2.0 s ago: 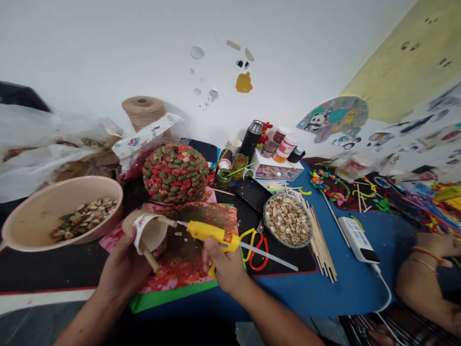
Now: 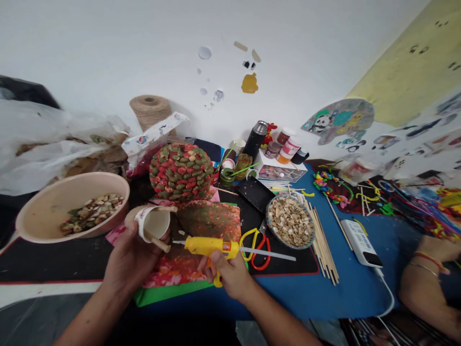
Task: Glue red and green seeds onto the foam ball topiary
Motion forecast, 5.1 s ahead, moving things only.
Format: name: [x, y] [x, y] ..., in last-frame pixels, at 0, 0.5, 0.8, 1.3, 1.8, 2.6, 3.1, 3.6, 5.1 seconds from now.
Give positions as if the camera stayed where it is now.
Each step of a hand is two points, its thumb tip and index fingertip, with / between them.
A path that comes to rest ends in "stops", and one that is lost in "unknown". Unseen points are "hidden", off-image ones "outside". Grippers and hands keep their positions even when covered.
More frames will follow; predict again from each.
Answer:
twine-wrapped paper cup: [152, 223] [152, 223] [152, 223] [150, 222] [150, 217] [153, 206] stops
yellow hot glue gun: [211, 248] [208, 253] [205, 257] [204, 256] [203, 245] [207, 228] [202, 228] stops
left hand: [139, 220]/[139, 208] [139, 221]/[141, 207] [138, 221]/[141, 208] [136, 220]/[138, 209] [136, 216]/[142, 205] [143, 204]/[149, 193] [143, 205]/[148, 194] [142, 206]/[149, 193] [139, 204]/[146, 193]

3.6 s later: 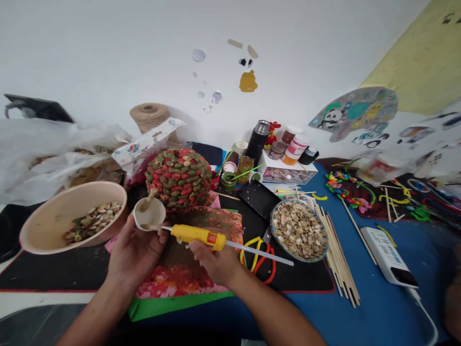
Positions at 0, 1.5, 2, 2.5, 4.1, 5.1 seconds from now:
yellow hot glue gun: [199, 236] [198, 241] [198, 240] hidden [210, 233] [259, 209]
left hand: [139, 214]/[146, 201] [135, 212]/[143, 201] [139, 214]/[145, 204] [138, 214]/[144, 200] [140, 213]/[146, 204] [126, 215]/[139, 210]

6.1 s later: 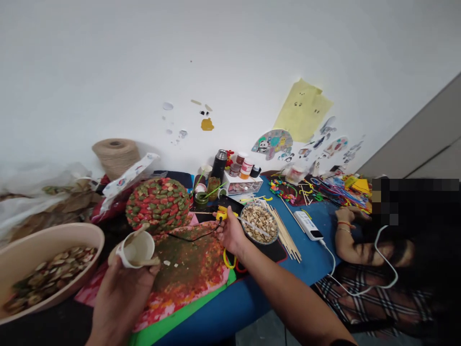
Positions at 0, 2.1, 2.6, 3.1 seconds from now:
twine-wrapped paper cup: [135, 250] [144, 178] [177, 168] [159, 150]
yellow hot glue gun: [223, 214] [220, 226] stops
left hand: [119, 247]/[125, 244] [149, 185]/[130, 151] [179, 185]/[174, 154] [168, 162]/[156, 138]
right hand: [228, 205]/[215, 214] [206, 198]/[200, 208] [185, 175]/[184, 166] [159, 246]/[159, 267]

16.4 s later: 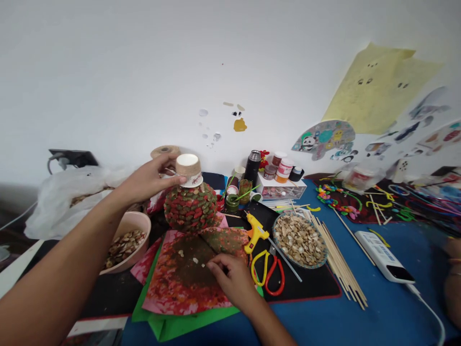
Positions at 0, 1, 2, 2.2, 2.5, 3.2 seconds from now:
left hand: [189, 177]/[186, 157] [204, 178]/[198, 149] [201, 175]/[197, 153] [200, 175]/[197, 154] [197, 175]/[196, 155] [195, 177]/[197, 160]
right hand: [208, 263]/[204, 269] [207, 264]/[203, 271] [257, 237]/[254, 251] [258, 233]/[256, 247] [257, 231]/[255, 246] [252, 235]/[263, 258]

